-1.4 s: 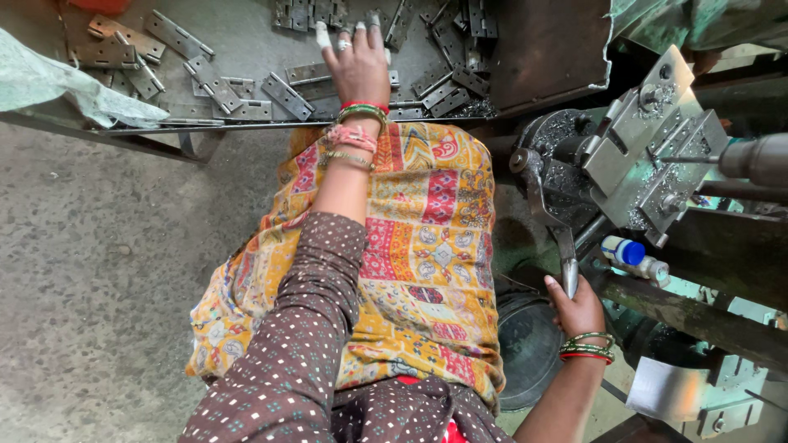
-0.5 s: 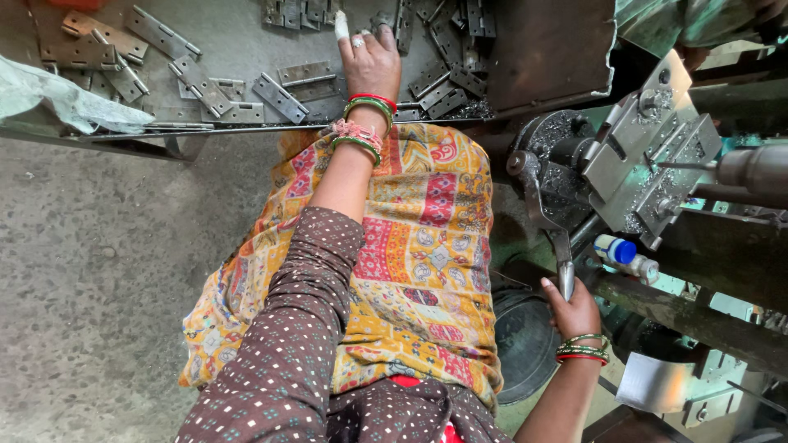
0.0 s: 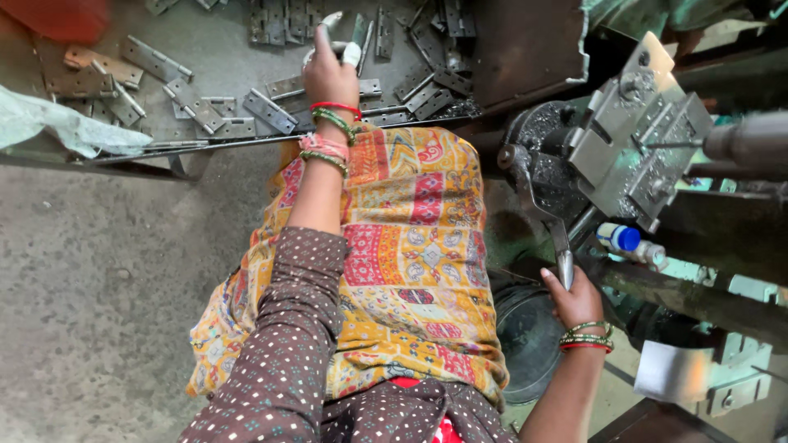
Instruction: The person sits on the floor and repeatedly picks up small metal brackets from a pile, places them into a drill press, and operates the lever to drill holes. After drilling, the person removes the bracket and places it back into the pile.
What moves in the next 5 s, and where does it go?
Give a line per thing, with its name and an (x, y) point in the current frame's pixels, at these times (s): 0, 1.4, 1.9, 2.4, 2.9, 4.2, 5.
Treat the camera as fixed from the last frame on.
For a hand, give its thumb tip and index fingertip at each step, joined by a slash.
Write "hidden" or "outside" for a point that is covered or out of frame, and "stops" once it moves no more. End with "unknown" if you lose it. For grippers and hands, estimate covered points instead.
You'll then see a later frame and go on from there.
steel drill press lever: (557, 231) (554, 252) (545, 245) (542, 242) (522, 239) (517, 248) (567, 248)
small steel hinge bracket: (358, 37) (625, 190) (628, 164) (636, 162) (645, 152) (651, 135) (667, 219)
left hand: (353, 45)/(327, 22) (584, 210)/(591, 190) (594, 182)/(588, 175) (602, 182)/(595, 176) (605, 180)/(597, 174) (608, 165)/(599, 164) (635, 218)/(647, 205)
right hand: (543, 272)/(556, 275) (526, 270)/(546, 272) (517, 270)/(537, 270) (516, 265)/(533, 268) (496, 262)/(511, 260) (489, 267)/(506, 268) (550, 268)/(564, 263)

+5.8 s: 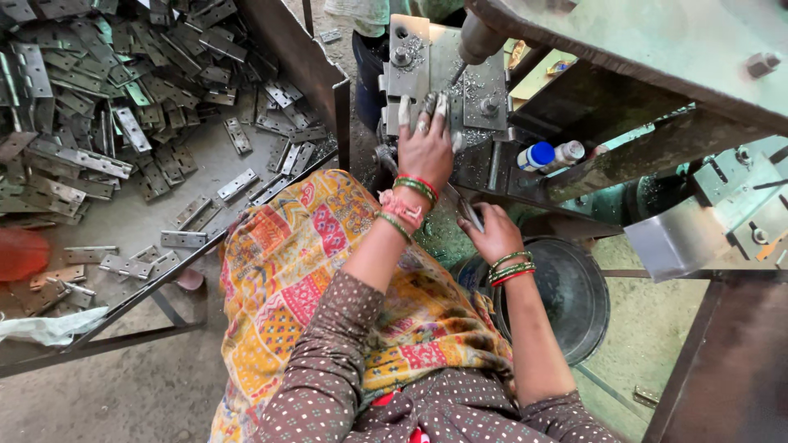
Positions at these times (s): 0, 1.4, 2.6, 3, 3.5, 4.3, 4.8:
small steel hinge bracket: (443, 113) (439, 88) (438, 69) stops
left hand: (446, 139)/(442, 118) (442, 126)/(437, 127) (331, 209)/(332, 194) (334, 222)/(345, 219) (374, 273)/(380, 259) (303, 230)/(305, 222) (304, 229)/(307, 222)
right hand: (460, 221)/(475, 207) (449, 242)/(468, 230) (348, 313)/(344, 288) (381, 264)/(370, 259) (390, 259)/(381, 255) (252, 319)/(241, 310) (253, 312)/(248, 312)

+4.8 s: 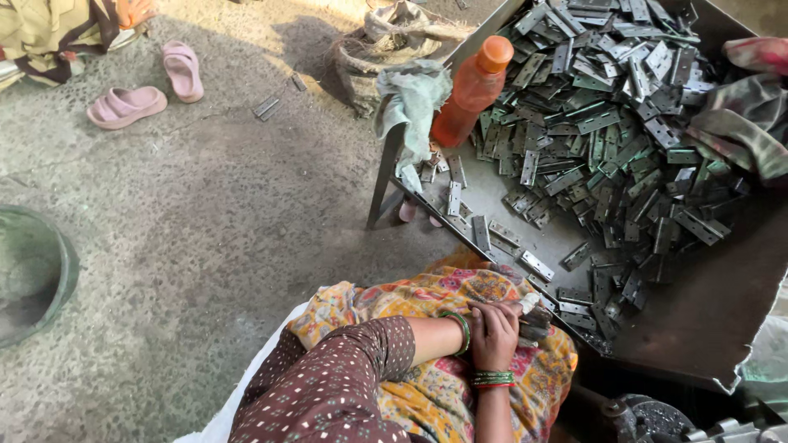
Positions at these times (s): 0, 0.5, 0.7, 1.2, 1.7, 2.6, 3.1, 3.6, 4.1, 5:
left hand: (520, 315)/(526, 317) (517, 315)/(523, 316) (517, 313)/(523, 315) (516, 308)/(522, 309) (515, 301)/(523, 303) (531, 284)/(533, 284) (600, 310)/(626, 290) (605, 293)/(633, 288) (593, 293)/(604, 280) (552, 254)/(557, 242)
right hand: (476, 310)/(474, 304) (480, 303)/(479, 298) (479, 303)/(479, 297) (497, 313)/(488, 310) (536, 319)/(516, 314) (537, 310)/(516, 307) (528, 313)/(511, 314) (518, 319)/(499, 315) (525, 313)/(504, 307) (524, 311)/(504, 304)

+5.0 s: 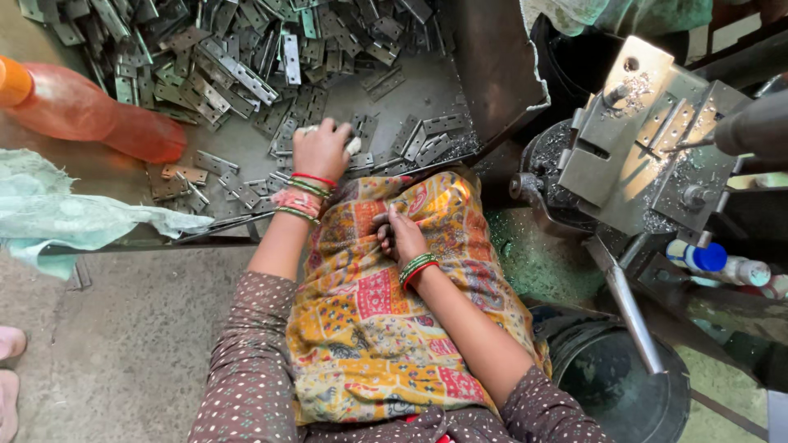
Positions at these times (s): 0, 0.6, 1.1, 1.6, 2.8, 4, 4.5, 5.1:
small steel hinge bracket: hidden hidden hidden hidden (365, 211) (395, 210) (515, 286) (596, 221)
left hand: (354, 149)/(346, 133) (373, 145)/(368, 127) (341, 156)/(330, 140) (279, 166)/(274, 139) (353, 212)/(346, 195) (368, 256)/(355, 229) (479, 305)/(508, 293) (585, 242)/(596, 220)
right hand: (394, 209)/(377, 223) (393, 209)/(378, 223) (390, 207)/(375, 223) (390, 207)/(375, 222) (381, 217)/(375, 209) (414, 220)/(409, 220) (509, 293)/(484, 282) (576, 391)/(576, 370)

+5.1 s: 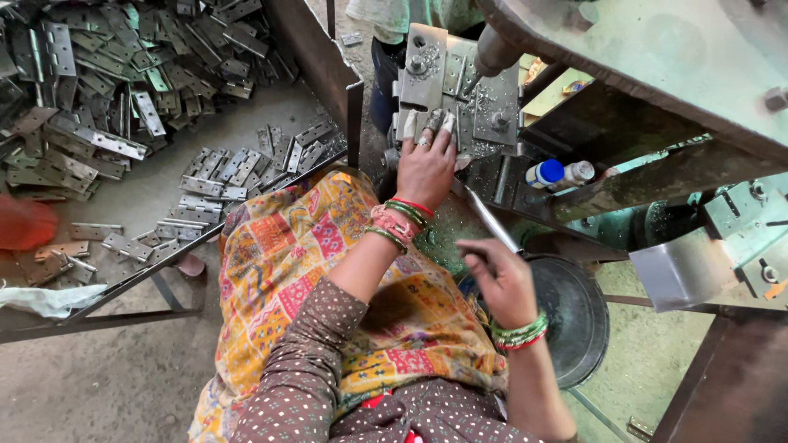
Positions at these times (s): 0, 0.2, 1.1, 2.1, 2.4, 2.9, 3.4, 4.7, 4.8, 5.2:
steel drill press lever: (473, 199) (472, 197) (452, 214) (465, 203) (457, 209) (470, 209) (464, 206) (462, 206) (459, 214) (458, 213)
small steel hinge bracket: (458, 74) (457, 68) (458, 59) (466, 31) hidden hidden hidden hidden hidden hidden
small steel hinge bracket: (449, 133) (452, 112) (454, 104) (460, 71) (460, 63) (459, 150) (451, 147) (454, 112) (454, 111) (455, 103)
left hand: (448, 153)/(450, 133) (450, 140)/(451, 132) (450, 135)/(447, 129) (454, 116)/(452, 119) (451, 110)/(450, 114) (452, 172)/(451, 160) (449, 152)/(439, 136) (450, 137)/(448, 129) stops
right hand: (468, 258)/(466, 245) (477, 205)/(496, 184) (448, 251)/(466, 241) (462, 241)/(487, 233) (449, 248)/(466, 243) (483, 213)/(498, 199) (484, 215)/(498, 202) (474, 224)/(488, 211) (459, 240)/(477, 226) (449, 249)/(475, 233)

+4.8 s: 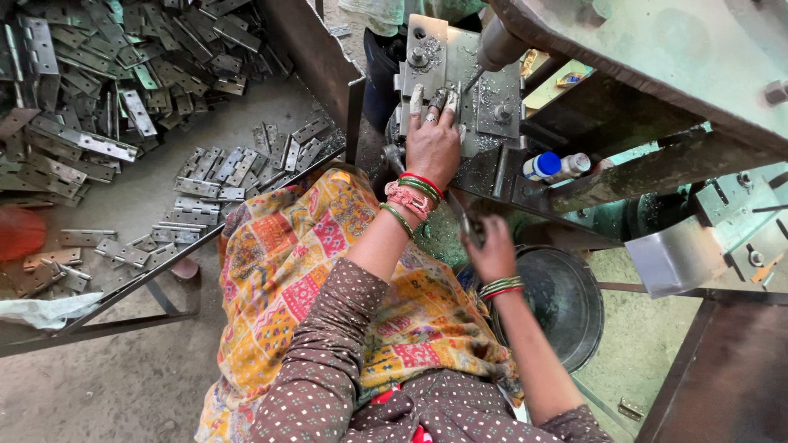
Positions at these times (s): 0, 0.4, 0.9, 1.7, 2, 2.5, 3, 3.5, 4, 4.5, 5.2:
steel drill press lever: (457, 209) (455, 209) (455, 209) (454, 215) (467, 193) (457, 187) (460, 187) (463, 200) (469, 201) (456, 199) (455, 204)
small steel hinge bracket: (453, 106) (454, 98) (455, 80) (455, 63) (457, 65) (457, 65) (457, 65) (457, 65) (457, 65) (454, 53) (456, 41)
small steel hinge bracket: hidden hidden hidden hidden hidden (244, 159) (244, 157) (335, 123) (453, 134) (446, 101) (449, 81)
left hand: (450, 133)/(449, 125) (453, 132)/(449, 128) (455, 118)/(451, 116) (457, 109)/(451, 103) (401, 165)/(392, 145) (243, 164)/(233, 152) (240, 157)/(240, 154) (334, 131)/(316, 107) (461, 170)/(453, 143) (447, 126)/(446, 109) (451, 113)/(447, 103)
right hand: (460, 236)/(477, 221) (449, 244)/(474, 227) (450, 242)/(468, 238) (453, 245)/(469, 239) (471, 223)/(487, 218) (477, 207)/(489, 199) (477, 206)/(488, 200) (467, 216)/(480, 205) (469, 220)/(482, 206) (461, 225)/(477, 210) (454, 237)/(479, 221)

